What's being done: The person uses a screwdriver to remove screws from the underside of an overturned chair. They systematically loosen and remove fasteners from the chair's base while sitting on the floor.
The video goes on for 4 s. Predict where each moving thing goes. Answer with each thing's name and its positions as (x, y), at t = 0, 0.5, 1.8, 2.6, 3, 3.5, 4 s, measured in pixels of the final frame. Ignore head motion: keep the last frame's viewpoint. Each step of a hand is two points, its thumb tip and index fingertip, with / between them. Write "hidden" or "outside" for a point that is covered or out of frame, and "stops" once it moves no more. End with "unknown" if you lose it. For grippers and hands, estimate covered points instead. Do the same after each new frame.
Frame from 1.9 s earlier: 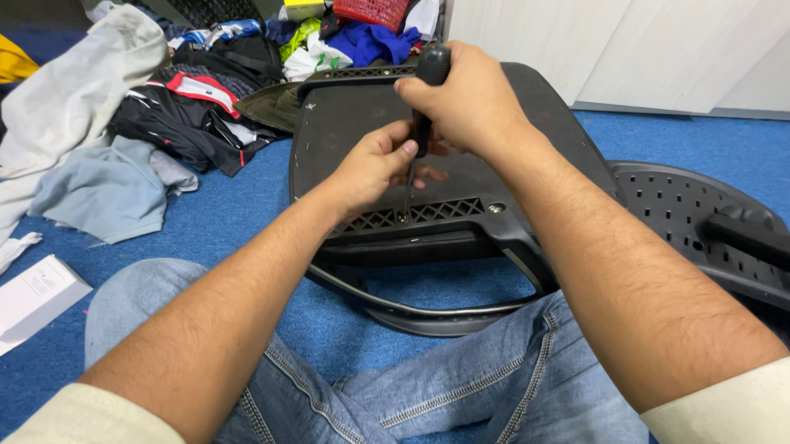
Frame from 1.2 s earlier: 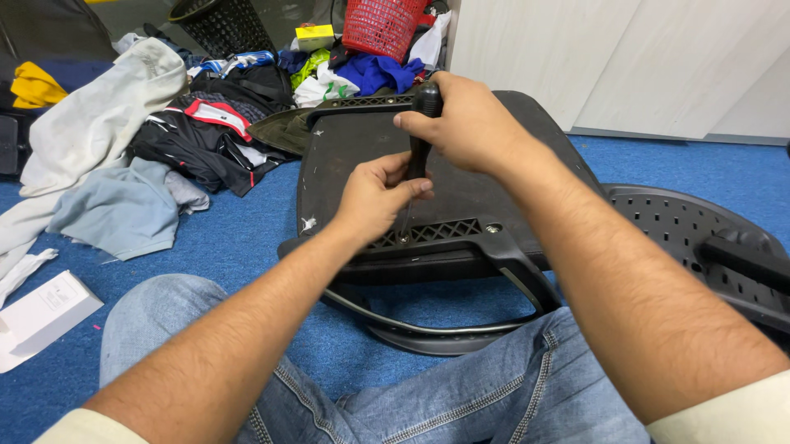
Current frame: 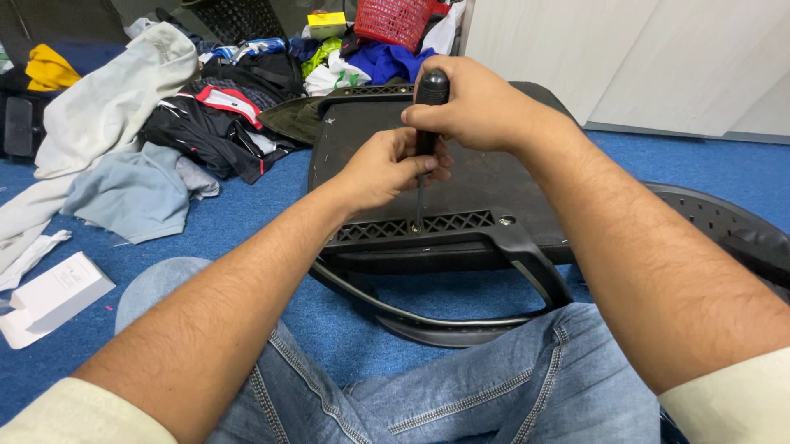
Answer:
left hand: (436, 164)/(443, 151) (436, 177)/(420, 178) (452, 176)/(442, 165) (439, 161)/(445, 153) (436, 164)/(429, 163) (423, 169)/(438, 157) (429, 178)/(414, 162)
right hand: (404, 120)/(419, 108) (394, 118)/(418, 115) (429, 114)/(443, 105) (421, 115)/(429, 114) (397, 102)/(415, 105) (408, 115)/(420, 118) (397, 103)/(415, 99)

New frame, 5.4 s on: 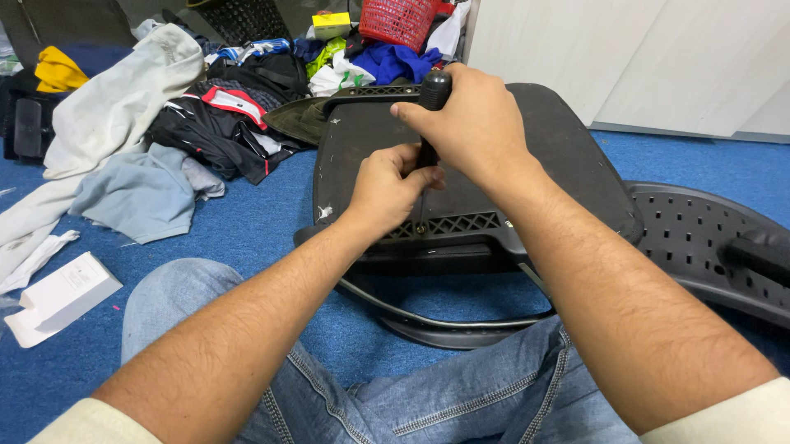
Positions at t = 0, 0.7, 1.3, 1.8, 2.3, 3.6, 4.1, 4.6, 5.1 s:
right hand: (405, 113)/(442, 110) (413, 116)/(438, 111) (417, 112)/(427, 119) (418, 111)/(440, 99) (418, 121)/(436, 114) (411, 110)/(427, 106) (405, 107)/(423, 90) (405, 110)/(422, 95) (423, 122)/(430, 90)

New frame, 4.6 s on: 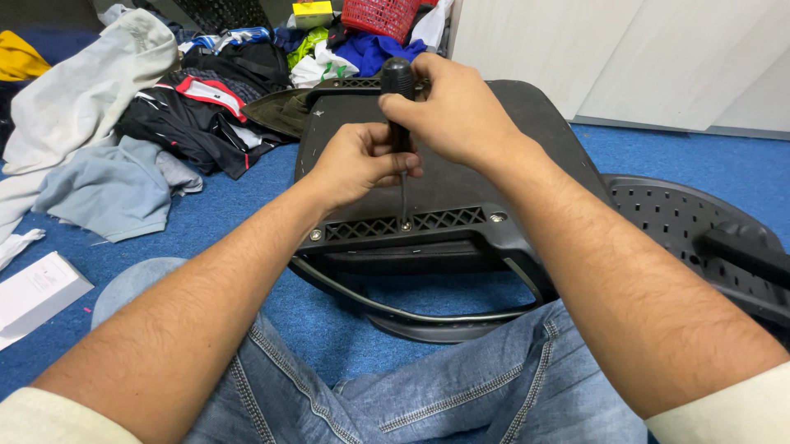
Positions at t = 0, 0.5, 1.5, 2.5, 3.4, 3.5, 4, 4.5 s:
black-handled screwdriver: (400, 136) (417, 141) (413, 137) (410, 139) stops
left hand: (415, 159)/(418, 149) (423, 172)/(428, 157) (411, 193)/(416, 186) (410, 201)/(414, 195) (413, 209)/(416, 201) (413, 209)/(414, 201) (413, 212)/(413, 206) (410, 216)/(410, 212)
right hand: (389, 101)/(407, 86) (407, 113)/(415, 81) (397, 108)/(422, 60) (391, 112)/(405, 62) (402, 102)/(403, 51) (408, 98)/(408, 39) (399, 99)/(411, 49) (401, 99)/(406, 60)

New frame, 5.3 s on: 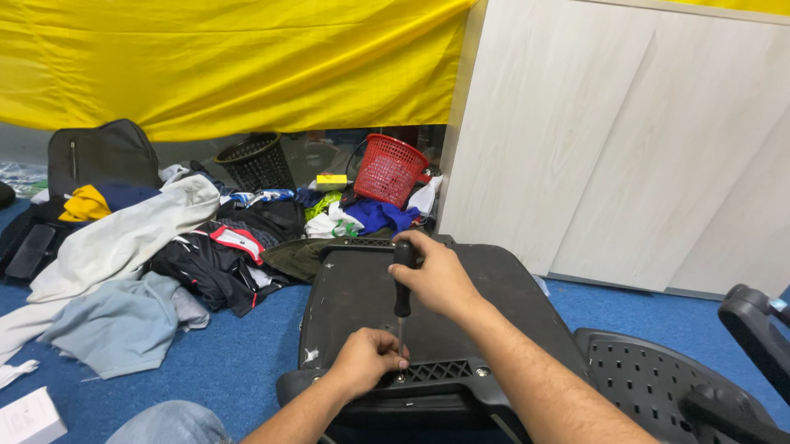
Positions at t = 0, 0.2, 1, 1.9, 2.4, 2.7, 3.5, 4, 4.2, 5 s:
left hand: (407, 363)/(405, 360) (405, 364)/(403, 361) (402, 347)/(410, 342) (405, 350)/(410, 346) (400, 348)/(408, 343) (400, 344)/(409, 344) (402, 354)/(409, 345) stops
right hand: (392, 270)/(397, 242) (393, 272)/(397, 244) (396, 264)/(401, 230) (395, 266)/(401, 241) (389, 265)/(401, 238) (405, 261)/(402, 234) (396, 262)/(402, 232) (395, 263)/(402, 235) (406, 257)/(403, 229) (403, 262)/(409, 236)

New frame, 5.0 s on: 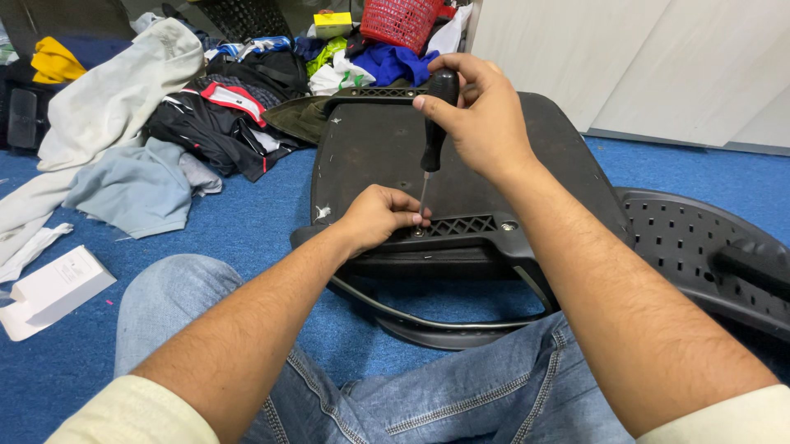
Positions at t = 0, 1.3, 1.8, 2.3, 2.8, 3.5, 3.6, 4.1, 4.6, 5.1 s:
left hand: (421, 216)/(427, 213) (419, 210)/(430, 209) (420, 216)/(428, 213) (422, 220)/(422, 214) (406, 214)/(420, 199) (421, 258)/(416, 214) (423, 257)/(417, 214) (435, 253)/(416, 213) (423, 260)/(413, 214) (425, 261)/(413, 215)
right hand: (424, 107)/(431, 74) (434, 101)/(433, 61) (440, 94)/(436, 58) (439, 96)/(434, 64) (448, 95)/(449, 63) (434, 97)/(433, 63) (424, 103)/(439, 68) (434, 100)/(441, 66) stops

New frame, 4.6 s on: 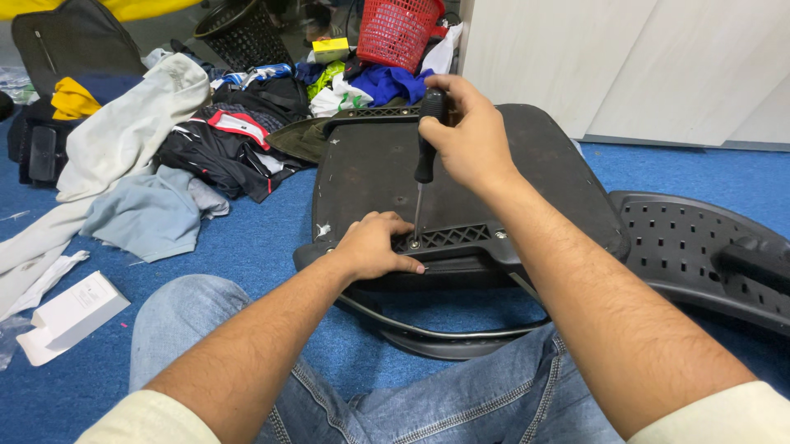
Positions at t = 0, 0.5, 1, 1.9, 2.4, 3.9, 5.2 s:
black-handled screwdriver: (425, 164) (429, 165) (427, 166) (427, 166) (424, 166) (446, 171) (527, 262)
black office chair: (468, 211) (468, 211) (468, 211) (468, 211) (468, 211) (468, 211) (494, 217)
left hand: (422, 274)/(411, 229) (423, 274)/(411, 230) (424, 274)/(412, 230) (424, 274)/(412, 230) (424, 273)/(411, 229) (407, 273)/(392, 225) (371, 242)/(371, 256)
right hand: (425, 122)/(427, 86) (423, 119)/(425, 84) (427, 128)/(432, 79) (406, 123)/(423, 93) (421, 124)/(422, 91) (428, 126)/(430, 94) (477, 279)/(467, 225)

